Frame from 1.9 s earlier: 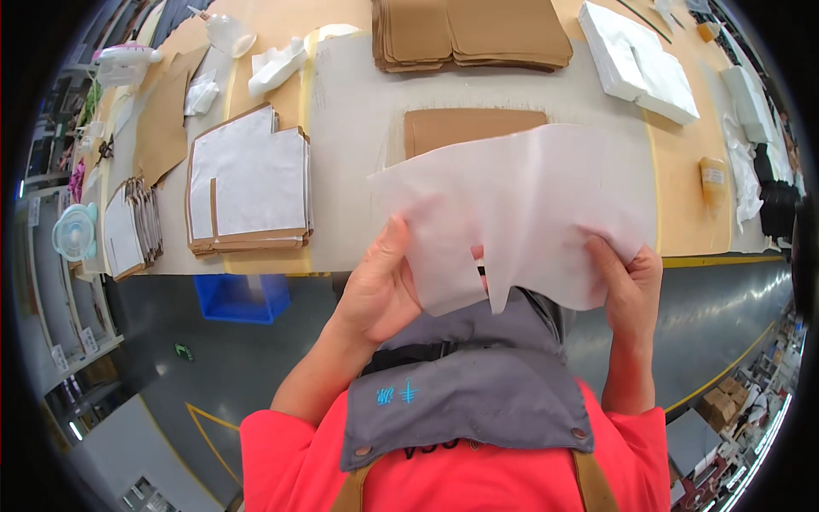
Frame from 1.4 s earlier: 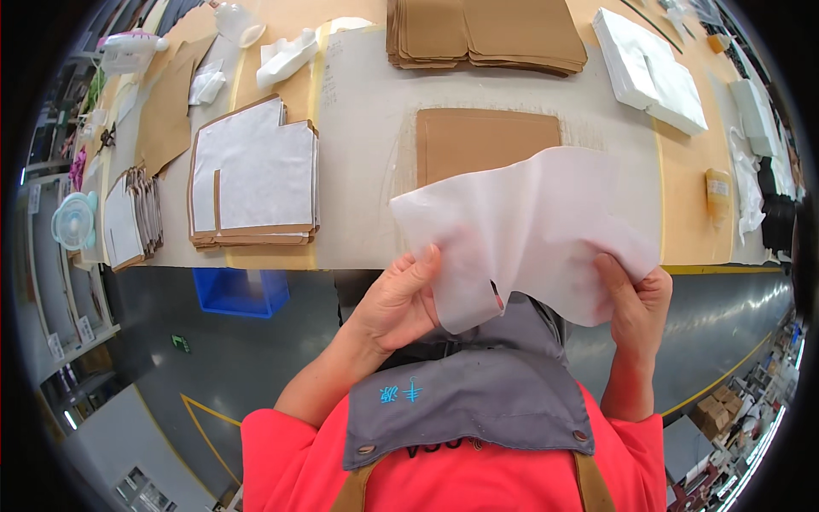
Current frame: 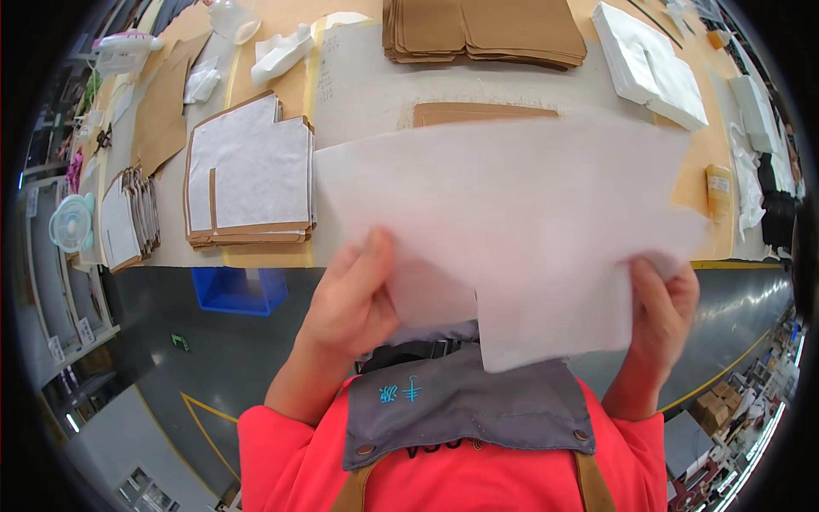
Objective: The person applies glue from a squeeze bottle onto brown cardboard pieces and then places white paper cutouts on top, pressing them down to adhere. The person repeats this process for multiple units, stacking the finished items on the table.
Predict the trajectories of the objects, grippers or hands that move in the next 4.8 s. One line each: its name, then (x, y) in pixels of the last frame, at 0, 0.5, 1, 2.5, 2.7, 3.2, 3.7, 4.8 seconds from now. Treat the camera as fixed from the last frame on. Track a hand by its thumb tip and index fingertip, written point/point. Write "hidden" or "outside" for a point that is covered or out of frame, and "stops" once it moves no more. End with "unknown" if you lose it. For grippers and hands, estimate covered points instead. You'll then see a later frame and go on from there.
white paper cutout: (512, 230) (511, 221) (518, 191) (512, 182) stops
left hand: (367, 228)/(430, 206) (424, 197)/(455, 195) (436, 153)/(467, 157) (436, 137)/(463, 145) (436, 138)/(460, 147) (434, 140)/(461, 146) (432, 137)/(463, 149) (434, 140)/(457, 152)
right hand: (637, 266)/(633, 239) (592, 240)/(577, 227) (601, 205)/(589, 192) (589, 195)/(583, 183) stops

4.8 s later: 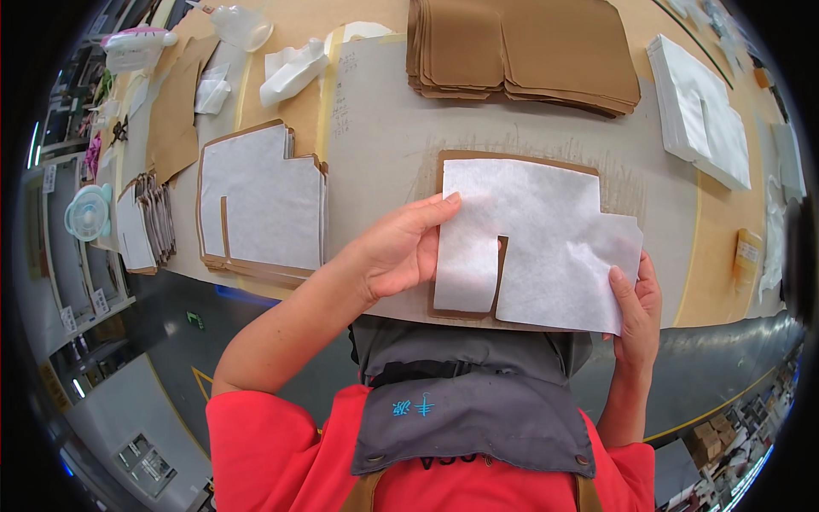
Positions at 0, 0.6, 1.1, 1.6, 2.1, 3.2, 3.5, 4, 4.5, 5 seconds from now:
left hand: (458, 194)/(483, 201) (461, 202)/(466, 175) (453, 218)/(435, 183) (464, 294)/(477, 274) (462, 288)/(477, 277) (458, 298)/(470, 288) (457, 300)/(468, 289) (453, 302)/(465, 290) (426, 306)/(463, 292) (418, 313)/(455, 303)

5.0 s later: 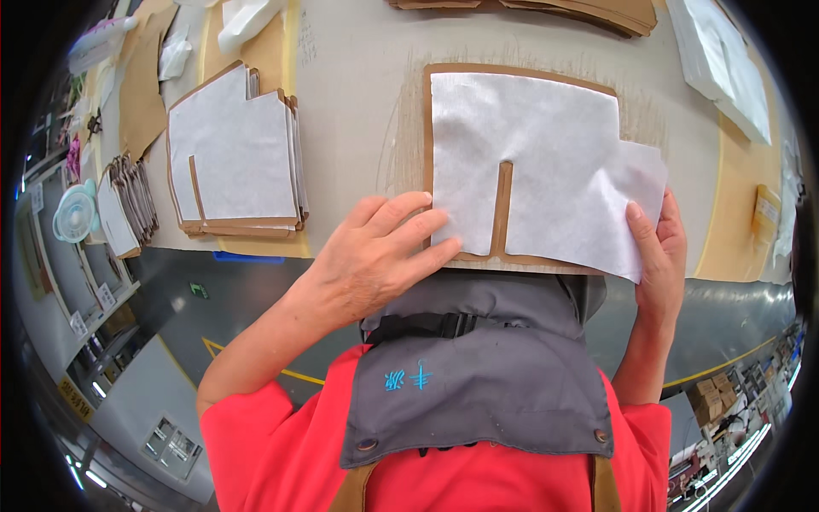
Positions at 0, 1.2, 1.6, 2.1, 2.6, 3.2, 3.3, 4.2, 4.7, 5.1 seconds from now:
left hand: (413, 256)/(455, 242) (459, 175)/(509, 147) (575, 188)/(606, 160) (592, 200)/(622, 175) (575, 251)/(604, 243) (528, 239)/(564, 231) (524, 244)/(561, 235) (450, 189)/(486, 155) (464, 198)/(493, 167) (468, 195)/(496, 166)
right hand: (633, 203)/(634, 172) (628, 210)/(629, 178) (631, 208)/(641, 178) (633, 224)/(648, 189) (661, 238)/(678, 212) (612, 268)/(603, 250) (612, 268)/(604, 251) (537, 169)/(531, 153) (525, 165)/(527, 157) (537, 164)/(533, 158)

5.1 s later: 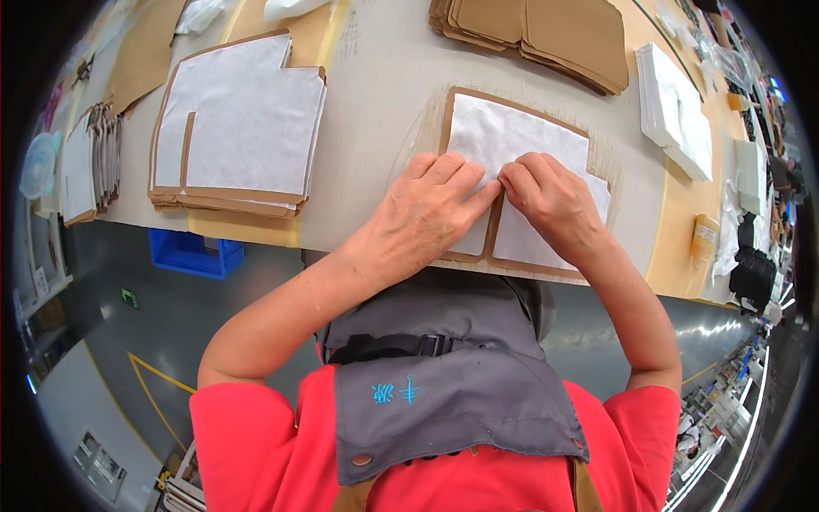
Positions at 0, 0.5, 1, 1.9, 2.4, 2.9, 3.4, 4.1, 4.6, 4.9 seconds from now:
left hand: (463, 206)/(491, 183) (464, 208)/(491, 184) (463, 210)/(493, 185) (450, 164)/(483, 136) (427, 155)/(478, 127) (432, 253)/(470, 232) (410, 267)/(449, 245) (466, 145)/(463, 91) (466, 267)/(484, 207) (434, 308)/(461, 260)
right hand: (520, 187)/(519, 181) (517, 184)/(516, 175) (537, 178)/(524, 161) (548, 186)/(549, 155) (556, 201)/(569, 163) (497, 297)/(504, 230) (498, 309)/(499, 249) (511, 153)/(556, 108) (481, 294)/(498, 225) (537, 293)/(554, 227)

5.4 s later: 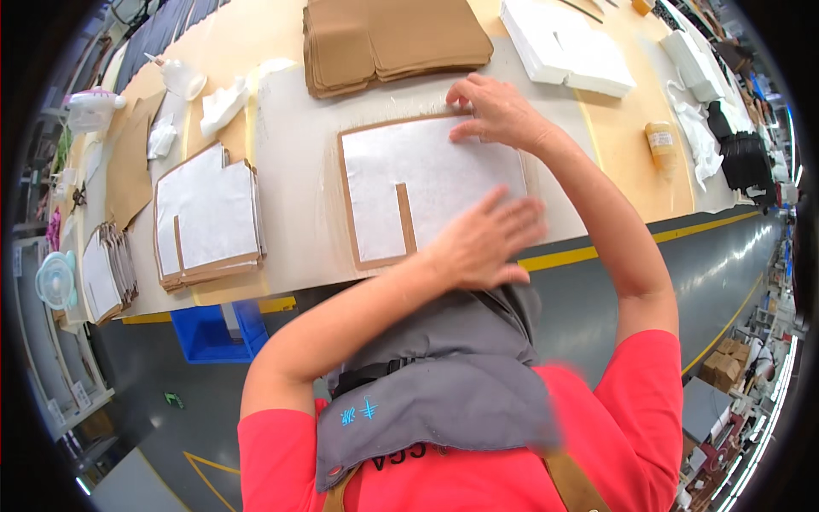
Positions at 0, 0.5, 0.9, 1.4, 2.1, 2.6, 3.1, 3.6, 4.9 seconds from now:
white paper cutout: (431, 187) (435, 182) (405, 169) (199, 219) stops
brown notched cardboard piece: (431, 187) (435, 182) (405, 169) (199, 219) stops
brown notched cardboard piece: (394, 33) (394, 33) (394, 33) (394, 33) (394, 33) outside outside (393, 6) (205, 45)
left hand: (528, 277)/(543, 222) (456, 259)/(465, 211) (347, 216)/(340, 180) (157, 254)/(143, 240) (194, 226)/(184, 205) (246, 163)/(242, 136) (371, 2)/(375, 13) (341, 0)/outside (165, 35)/(177, 18)
right hand: (457, 134)/(457, 102) (467, 137)/(475, 119) (497, 127)/(486, 110) (221, 162)/(234, 149) (372, 82)/(365, 82) (356, 71)/(357, 67) (394, 57)/(393, 45) (513, 9)/(511, 3) (419, 220)/(415, 156)

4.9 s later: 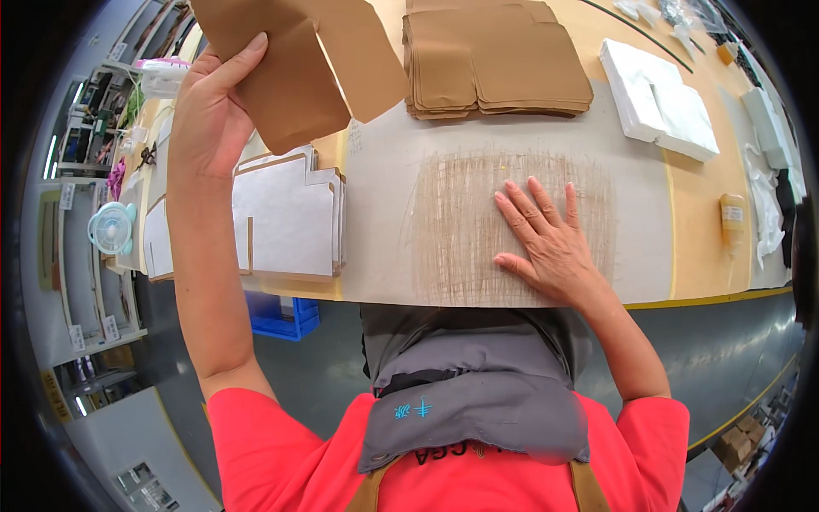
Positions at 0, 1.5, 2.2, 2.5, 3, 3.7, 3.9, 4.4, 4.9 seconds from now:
brown notched cardboard piece: (305, 58) (517, 231) stops
amber glue squeeze bottle: (731, 216) (731, 216) (731, 216) (731, 216) (736, 212) (756, 232) (726, 224) (645, 185) (619, 186)
left hand: (255, 35)/(267, 17) (449, 224)/(441, 174) (500, 214)/(496, 167) (453, 239)/(437, 187) outside outside (390, 306)/(377, 287) (365, 206)/(374, 180) (325, 109)/(326, 103)
right hand: (498, 259)/(504, 196) (591, 232)/(608, 199) (507, 225)/(521, 170) (587, 247)/(613, 203) (731, 210)/(748, 207) (770, 237)/(756, 215) (742, 241)/(728, 209) (667, 204)/(649, 175) (652, 207)/(626, 175)

